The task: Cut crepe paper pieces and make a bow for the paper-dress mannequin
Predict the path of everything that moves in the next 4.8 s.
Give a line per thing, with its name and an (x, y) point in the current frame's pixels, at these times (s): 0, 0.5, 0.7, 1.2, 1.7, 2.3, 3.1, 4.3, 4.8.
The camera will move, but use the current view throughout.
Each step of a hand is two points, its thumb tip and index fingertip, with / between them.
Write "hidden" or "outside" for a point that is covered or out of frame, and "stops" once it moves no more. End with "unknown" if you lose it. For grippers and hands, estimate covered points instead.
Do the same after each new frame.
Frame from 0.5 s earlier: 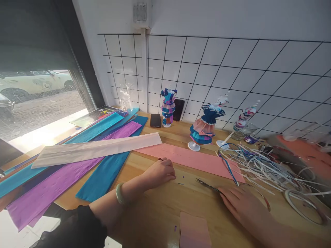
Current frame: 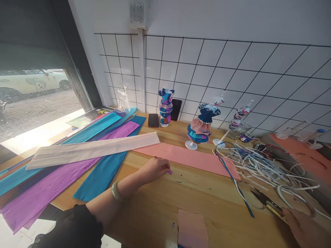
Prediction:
long pink crepe paper strip: (188, 158) (188, 158) (187, 157) (177, 149) (179, 134) (171, 159) (170, 155) (180, 173) (183, 174)
black and yellow snips: (234, 193) (265, 201) stops
left hand: (169, 170)/(169, 171) (158, 154)/(161, 151) (153, 149)/(156, 146) (148, 141)/(149, 138) (169, 172)/(169, 165) (168, 166)/(171, 154) (163, 164)/(167, 165) (164, 166)/(165, 159) (164, 163)/(165, 162)

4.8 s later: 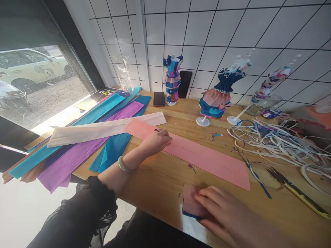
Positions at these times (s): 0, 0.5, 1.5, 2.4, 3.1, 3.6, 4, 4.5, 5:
long pink crepe paper strip: (190, 152) (188, 150) (181, 146) stops
small pink paper piece with blue edge: (193, 201) (222, 146) (187, 151) (190, 150) (192, 159) (180, 163) (179, 163) (184, 164) (198, 155)
left hand: (170, 142)/(172, 141) (169, 140)/(170, 141) (187, 153)/(188, 138) (181, 148)/(184, 135) (182, 141)/(188, 136) (188, 162)/(187, 163) (189, 157)/(187, 158) (188, 155)/(186, 157) (179, 142)/(178, 145)
right hand: (205, 210)/(196, 199) (226, 147)/(221, 147) (190, 158)/(188, 150) (199, 152)/(198, 152) (204, 166)/(196, 165) (197, 164)/(189, 164) (189, 162)/(186, 152) (194, 158)/(190, 157) (209, 152)/(206, 152)

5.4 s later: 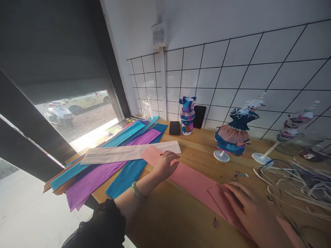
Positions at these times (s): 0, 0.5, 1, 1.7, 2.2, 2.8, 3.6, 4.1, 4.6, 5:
long pink crepe paper strip: (194, 180) (194, 180) (194, 180) (194, 180) (194, 180) (194, 180) (194, 180) (205, 189) (202, 186) (190, 181)
small pink paper piece with blue edge: (223, 200) (229, 202) (224, 197) (221, 196) (218, 191) (219, 191) (221, 190) (241, 178) stops
left hand: (179, 163)/(181, 159) (177, 165)/(178, 161) (177, 165)/(179, 160) (219, 185)/(217, 174) (226, 188)/(231, 184) (227, 187)/(226, 187) (224, 179)/(217, 178) (204, 179)/(202, 173) (201, 176)/(199, 175) (190, 169)/(190, 165)
right hand: (228, 197)/(222, 189) (226, 196)/(221, 190) (230, 193)/(228, 184) (239, 192)/(229, 179) (237, 193)/(227, 177) (235, 191)/(227, 177) (238, 185)/(233, 188) (262, 185)/(253, 177) (230, 192)/(226, 191) (233, 191)/(227, 192)

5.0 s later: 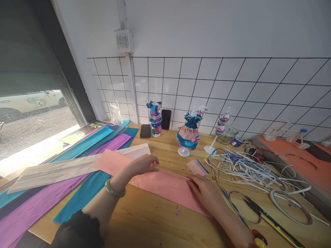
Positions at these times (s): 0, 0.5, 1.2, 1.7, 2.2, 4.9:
long pink crepe paper strip: (156, 180) (145, 170) (141, 170) (138, 171) (137, 171) (141, 175)
left hand: (157, 170)/(158, 166) (175, 190)/(175, 179) (176, 191)/(175, 181) (175, 191)/(175, 181) (173, 190)/(174, 181) (128, 182)/(128, 186)
right hand: (190, 181)/(187, 182) (191, 180)/(187, 179) (192, 181)/(188, 180) (195, 180)/(189, 175) (188, 187)/(184, 183) (184, 196)/(191, 204)

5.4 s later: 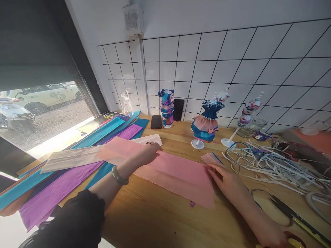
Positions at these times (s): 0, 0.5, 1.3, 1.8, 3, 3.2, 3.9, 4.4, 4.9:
long pink crepe paper strip: (163, 167) (167, 167) (163, 155) (165, 160) (170, 160) stops
small purple paper scrap: (192, 203) (192, 203) (192, 203) (192, 203) (192, 203) (192, 203) (194, 185) (231, 173) (231, 173)
left hand: (159, 154)/(162, 153) (164, 148)/(166, 151) (189, 180)/(192, 166) (148, 152)/(146, 142) (164, 182)/(168, 161) (165, 182)/(168, 160) (166, 182)/(168, 160) (165, 179)/(167, 167) (161, 170)/(160, 172)
right hand: (210, 170)/(206, 167) (208, 169)/(202, 164) (198, 180)/(196, 167) (201, 188)/(193, 177) (200, 193)/(199, 194) (212, 197)/(209, 206) (200, 184)/(200, 190) (226, 173)/(222, 170) (211, 198)/(205, 203)

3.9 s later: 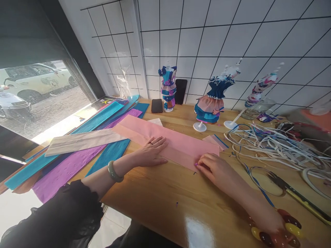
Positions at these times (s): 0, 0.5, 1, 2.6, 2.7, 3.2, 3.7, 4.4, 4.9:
small purple paper scrap: (197, 164) (233, 152) (233, 153) hidden hidden hidden hidden hidden hidden
left hand: (167, 162)/(169, 143) (166, 159)/(168, 149) (162, 151)/(162, 154) (157, 128)/(153, 129) (158, 127)/(152, 129) (159, 127)/(152, 127) (158, 128)/(154, 125) (156, 124)/(148, 125) (149, 130)/(143, 130)
right hand: (200, 163)/(200, 169) (227, 153)/(223, 150) (211, 175)/(205, 179) (215, 150)/(214, 158) (215, 150)/(214, 157) (216, 149)/(214, 153) (214, 149)/(214, 151) stops

